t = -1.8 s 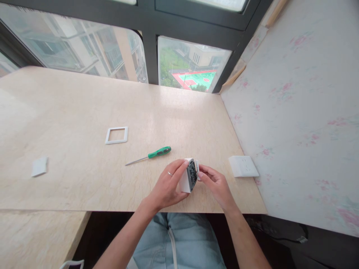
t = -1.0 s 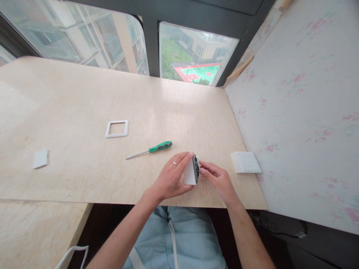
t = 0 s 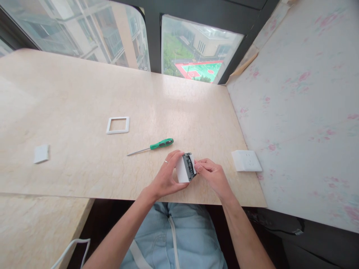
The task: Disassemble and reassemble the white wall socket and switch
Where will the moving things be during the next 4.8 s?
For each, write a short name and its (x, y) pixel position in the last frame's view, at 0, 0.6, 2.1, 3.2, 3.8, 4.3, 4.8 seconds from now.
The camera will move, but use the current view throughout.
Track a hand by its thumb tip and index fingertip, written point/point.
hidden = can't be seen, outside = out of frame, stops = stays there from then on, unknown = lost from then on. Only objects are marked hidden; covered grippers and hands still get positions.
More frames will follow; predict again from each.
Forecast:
white switch rocker cover: (193, 163) (191, 167) (188, 171) (186, 167) (191, 169) (197, 167) (196, 168)
left hand: (187, 180)/(185, 153) (183, 184)/(180, 156) (176, 184)/(179, 157) (177, 180)/(176, 155) (183, 186)/(178, 155) (135, 162)/(128, 148) (43, 158)/(23, 152)
right hand: (195, 165)/(191, 166) (191, 166)/(190, 156) (184, 172)/(185, 161) (187, 168)/(187, 157) (199, 160)/(183, 161) (203, 155)/(188, 153) (204, 156)/(190, 153)

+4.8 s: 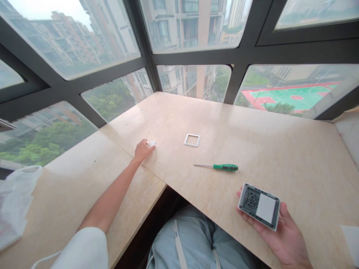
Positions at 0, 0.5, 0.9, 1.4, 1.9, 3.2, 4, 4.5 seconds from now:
white wall switch body: (259, 206) (260, 207) (262, 205) (270, 203) stops
white switch rocker cover: (266, 208) (266, 209) (269, 207) (266, 205) (263, 203) (265, 202) (275, 211) (278, 206)
white switch rocker cover: (151, 144) (155, 142) (193, 163) (252, 190) (249, 190) (254, 193) (257, 201) (261, 198)
left hand: (154, 146)/(149, 141) (157, 143)/(156, 142) (193, 163)/(195, 161) (259, 198)/(253, 187) (255, 198)/(248, 186) (255, 197)/(253, 191) (270, 207)/(256, 185) (270, 202)/(257, 182)
right hand: (282, 200)/(258, 188) (287, 202)/(261, 188) (286, 201)/(262, 189) (291, 205)/(271, 187) (289, 209)/(273, 188) (291, 210)/(272, 187) (296, 206)/(267, 192) (291, 200)/(260, 187)

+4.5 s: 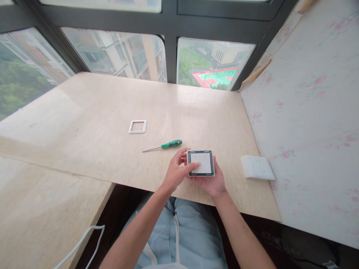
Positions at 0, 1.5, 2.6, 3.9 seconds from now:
white wall switch body: (201, 164) (187, 165) (179, 166) (179, 167)
white switch rocker cover: (205, 163) (191, 163) (183, 165) (183, 166)
white switch rocker cover: (196, 162) (182, 164) (176, 164) (177, 165)
left hand: (198, 163)/(192, 151) (186, 177)/(181, 152) (181, 183)/(177, 154) (182, 182)/(175, 151)
right hand: (213, 155)/(194, 154) (196, 157)/(186, 161) (186, 174)/(190, 162) (141, 138)/(138, 123)

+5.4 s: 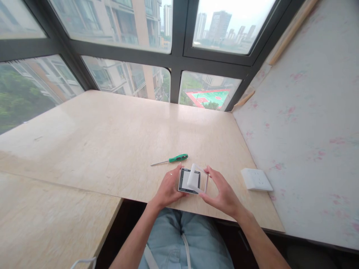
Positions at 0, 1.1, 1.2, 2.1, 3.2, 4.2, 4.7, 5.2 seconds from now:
white wall switch body: (189, 181) (190, 183) (190, 182) (190, 181) (190, 181) (195, 187) (210, 186) (229, 181)
white square switch frame: (198, 179) (191, 182) (191, 182) (190, 181) (190, 181) (194, 187) hidden hidden
left hand: (189, 195)/(181, 163) (190, 195)/(187, 168) (190, 195)/(187, 168) (189, 192)/(186, 168) (190, 193)/(185, 169) (192, 201)/(184, 168) (208, 199)/(201, 174) (225, 193)/(224, 169)
right hand: (202, 191)/(207, 166) (196, 192)/(191, 171) (195, 192)/(190, 171) (195, 193)/(191, 170) (195, 193)/(191, 170) (201, 199)/(198, 172) (205, 199)/(221, 174) (223, 184)/(241, 172)

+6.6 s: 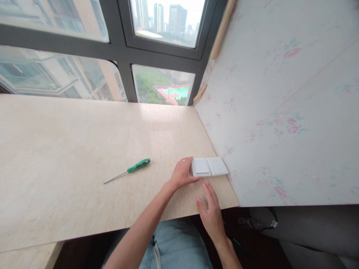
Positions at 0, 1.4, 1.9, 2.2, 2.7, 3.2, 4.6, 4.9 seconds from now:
green-handled screwdriver: (131, 170) (131, 170) (131, 170) (131, 170) (131, 170) (132, 171) (199, 153) (199, 153)
left hand: (199, 179)/(196, 159) (200, 176)/(194, 155) (201, 176)/(194, 156) (202, 177)/(195, 156) (170, 178)/(172, 170) (153, 187)/(158, 183) (153, 183)/(157, 181) (147, 187)/(151, 189)
right hand: (199, 198)/(203, 182) (216, 180)/(227, 172) (216, 179)/(226, 172) (216, 183)/(223, 175) (184, 180)/(181, 179) (139, 171)/(133, 171) (199, 147)/(197, 146) (162, 177)/(170, 190)

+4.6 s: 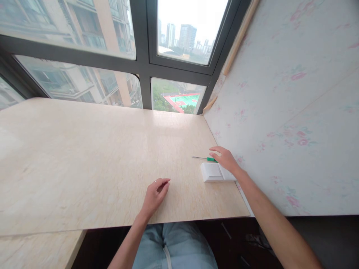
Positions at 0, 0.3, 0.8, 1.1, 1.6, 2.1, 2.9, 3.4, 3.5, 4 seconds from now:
white wall switch body: (212, 172) (212, 172) (212, 172) (212, 172) (212, 172) (212, 172) (212, 172) (209, 172) (206, 173) (155, 187)
left hand: (168, 184)/(170, 182) (162, 186)/(165, 189) (158, 194)/(160, 198) (160, 191)/(164, 193) (161, 191)/(166, 192) (161, 190)/(166, 191) (161, 190)/(166, 190) (161, 190)/(166, 191) (161, 190)/(166, 191) (155, 207)/(154, 175)
right hand: (210, 153)/(208, 152) (178, 178)/(183, 192) (174, 184)/(181, 196) (175, 183)/(180, 195) (175, 184)/(179, 196) (175, 183)/(179, 195) (183, 184)/(184, 198) (208, 182)/(204, 163) (207, 183)/(202, 165) (155, 202)/(155, 174)

